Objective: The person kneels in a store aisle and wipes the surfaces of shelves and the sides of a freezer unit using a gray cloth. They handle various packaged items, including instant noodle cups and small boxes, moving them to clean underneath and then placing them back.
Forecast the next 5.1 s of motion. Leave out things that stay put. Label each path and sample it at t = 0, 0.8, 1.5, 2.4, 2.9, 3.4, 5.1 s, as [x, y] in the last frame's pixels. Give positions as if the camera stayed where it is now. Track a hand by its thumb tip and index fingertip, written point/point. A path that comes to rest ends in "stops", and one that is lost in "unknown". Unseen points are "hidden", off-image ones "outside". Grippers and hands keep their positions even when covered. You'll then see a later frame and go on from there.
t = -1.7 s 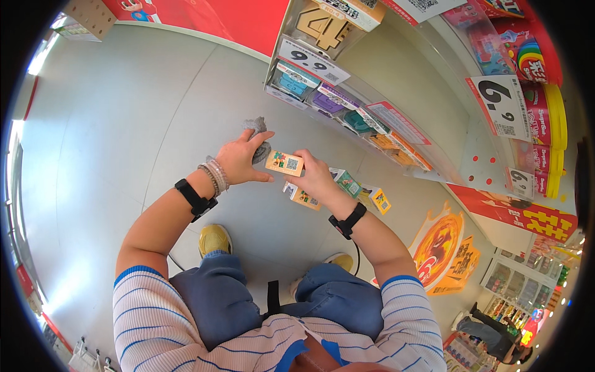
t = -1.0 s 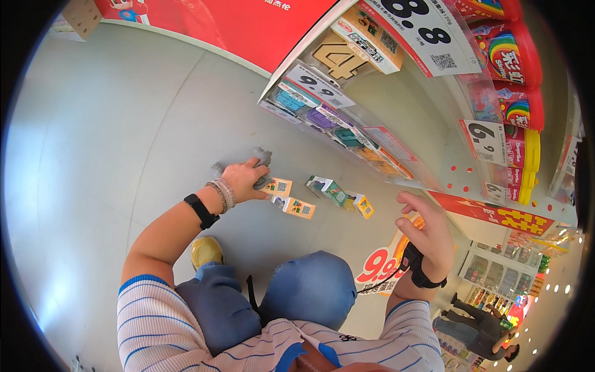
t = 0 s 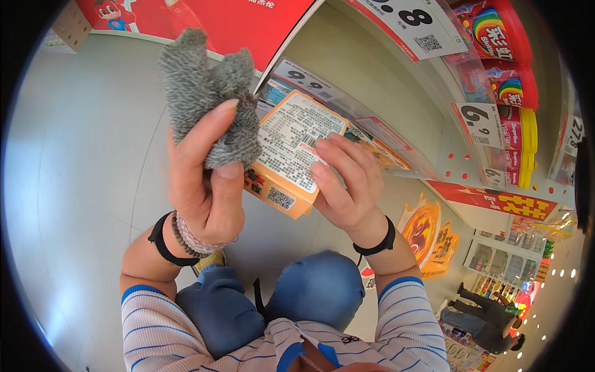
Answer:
gray cloth: [210, 98] [344, 135] [312, 78] [422, 135] [413, 128] [426, 123] [330, 201]
tan number 4 toy box: [290, 153] [366, 207] [367, 223] [375, 222] [375, 220] [373, 218] [422, 197]
left hand: [224, 158]/[221, 107] [357, 93]/[370, 71] [332, 81]/[310, 48] [415, 149]/[412, 136] [400, 128]/[388, 121] [425, 107]/[433, 97] [361, 218]/[366, 174]
right hand: [306, 170]/[306, 166] [375, 219]/[393, 198] [373, 234]/[392, 212] [378, 234]/[397, 212] [376, 234]/[395, 212] [373, 233]/[390, 211] [419, 212]/[425, 179]

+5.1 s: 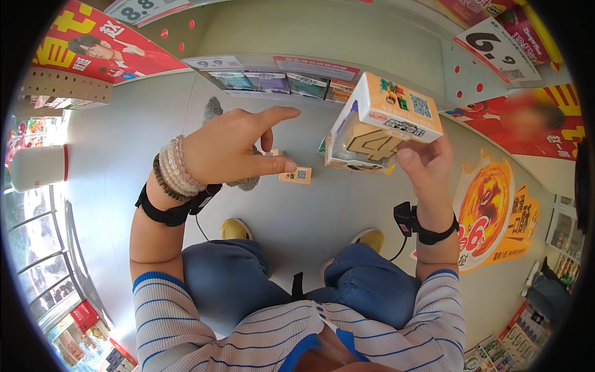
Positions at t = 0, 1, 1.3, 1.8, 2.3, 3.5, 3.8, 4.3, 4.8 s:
gray cloth: [232, 153] [207, 161] [207, 162] [224, 163] [234, 160] [223, 165] [218, 165] [252, 172] [237, 187]
tan number 4 toy box: [381, 126] [189, 33] [185, 47] stops
tan number 4 toy box: [273, 153] [273, 153] [273, 153] [273, 153] [273, 158] [303, 11] [273, 17] [236, 46] [236, 46]
tan number 4 toy box: [295, 175] [295, 175] [295, 175] [295, 175] [295, 175] [295, 175] [295, 175] [304, 174] [237, 148]
left hand: [287, 168]/[293, 118] [215, 137]/[217, 122] [215, 142]/[217, 126] [256, 178]/[260, 136] [271, 168]/[268, 150] [227, 148]/[225, 127] [256, 171]/[257, 147] [292, 185]/[296, 154] [242, 168]/[249, 132]
right hand: [396, 152]/[406, 105] [233, 37]/outside [247, 49]/[268, 2] [504, 322]/[516, 314] [77, 166]/[138, 77] [306, 37]/[328, 18] [273, 38]/[299, 21] [280, 68]/[295, 29] [266, 171]/[274, 117]

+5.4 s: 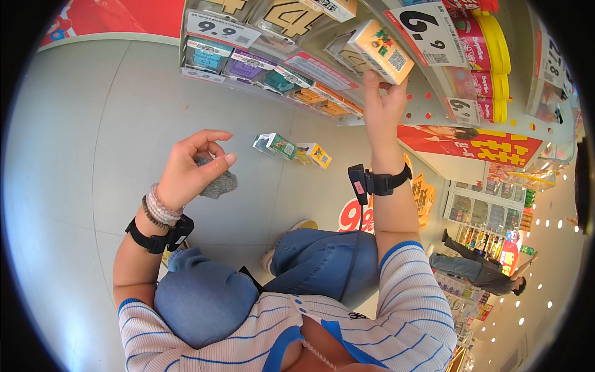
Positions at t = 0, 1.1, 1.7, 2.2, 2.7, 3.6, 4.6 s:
gray cloth: [219, 181] [214, 134] [260, 192] [252, 202] [246, 201] stops
tan number 4 toy box: [374, 54] [349, 47] stops
green number toy box: [276, 146] [277, 146] [293, 158] [417, 108] [389, 69] stops
yellow number toy box: [314, 154] [314, 154] [314, 154] [314, 154] [314, 154] [304, 154] [418, 116]
left hand: [230, 160]/[230, 139] [259, 158]/[269, 123] [282, 159]/[283, 138] [282, 192]/[285, 160] [272, 197]/[275, 171] [263, 188]/[264, 166] [262, 193]/[264, 172]
right hand: [365, 70]/[386, 56] [380, 103]/[387, 91] [313, 156]/[314, 125] [407, 122]/[437, 106] [394, 83]/[403, 70] [308, 163]/[315, 140] [419, 136]/[442, 115]

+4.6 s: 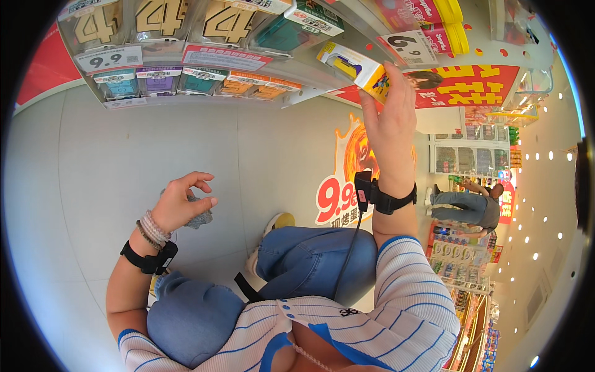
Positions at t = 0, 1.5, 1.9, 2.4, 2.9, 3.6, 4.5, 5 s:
gray cloth: [198, 216] [193, 214] [192, 214] [184, 85] [210, 55] [207, 49] [223, 52] [231, 146]
green number toy box: [293, 30] [293, 30] [293, 30] [293, 30] [301, 22] [303, 19] [301, 19] [296, 34]
yellow number toy box: [356, 71] [339, 50] [339, 50] [339, 51] [345, 52] [344, 51] [349, 51] [339, 54]
left hand: [213, 203]/[210, 180] [206, 201]/[204, 180] [207, 200]/[204, 179] [268, 105]/[291, 64] [312, 52]/[325, 17] [309, 45]/[323, 21] [311, 46]/[318, 26] [275, 191]/[292, 176]
right hand: [366, 95]/[386, 63] [348, 54]/[350, 42] [354, 58]/[351, 37] [352, 58]/[342, 36] [347, 58]/[339, 38] [345, 59]/[340, 36] [350, 60]/[342, 35] [341, 70]/[358, 42]

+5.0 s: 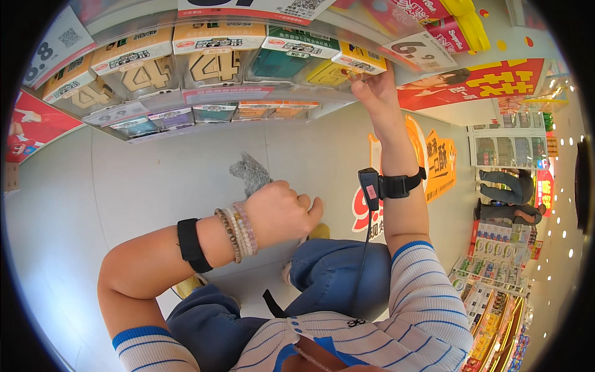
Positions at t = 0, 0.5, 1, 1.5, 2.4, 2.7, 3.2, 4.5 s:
gray cloth: [251, 173] [263, 179] [252, 222] [284, 216] [277, 214] [278, 214] [338, 183] [289, 237]
orange number 3 toy box: [296, 110] [296, 110] [296, 110] [296, 110] [302, 107] [300, 112] [303, 127] [301, 176]
left hand: [297, 214]/[313, 198] [312, 203]/[325, 183] [249, 162]/[256, 151] [270, 159]/[275, 141] [295, 118]/[307, 98] [291, 125]/[305, 109] [291, 150]/[306, 138] [290, 184]/[285, 126]
right hand: [350, 84]/[369, 46] [378, 156]/[384, 121] [257, 213]/[255, 193] [288, 226]/[283, 211] [282, 238]/[282, 220] [284, 234]/[286, 221] [342, 192]/[346, 179] [327, 180]/[301, 177]

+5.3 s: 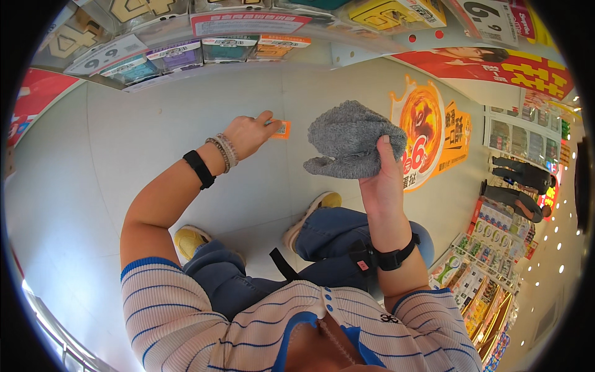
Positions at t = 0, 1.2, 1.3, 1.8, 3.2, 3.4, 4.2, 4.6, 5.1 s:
gray cloth: [353, 141] [343, 144] [342, 144] [369, 128] [320, 186] [335, 160] [334, 154] stops
orange number 3 toy box: [277, 129] [235, 127] stops
orange number 3 toy box: [279, 47] [291, 47] [295, 49] [344, 110] [296, 119] [263, 114] [259, 131] stops
green number toy box: [229, 48] [229, 48] [229, 48] [229, 48] [229, 48] [229, 48] [229, 48] [229, 48] [241, 46]
left hand: [263, 139]/[277, 122] [272, 59]/[287, 39] [273, 63]/[290, 45] [325, 133]/[351, 80] [271, 85]/[263, 51] [243, 112]/[244, 70] [214, 108]/[226, 91] [224, 65]/[240, 34] [221, 62]/[246, 36]

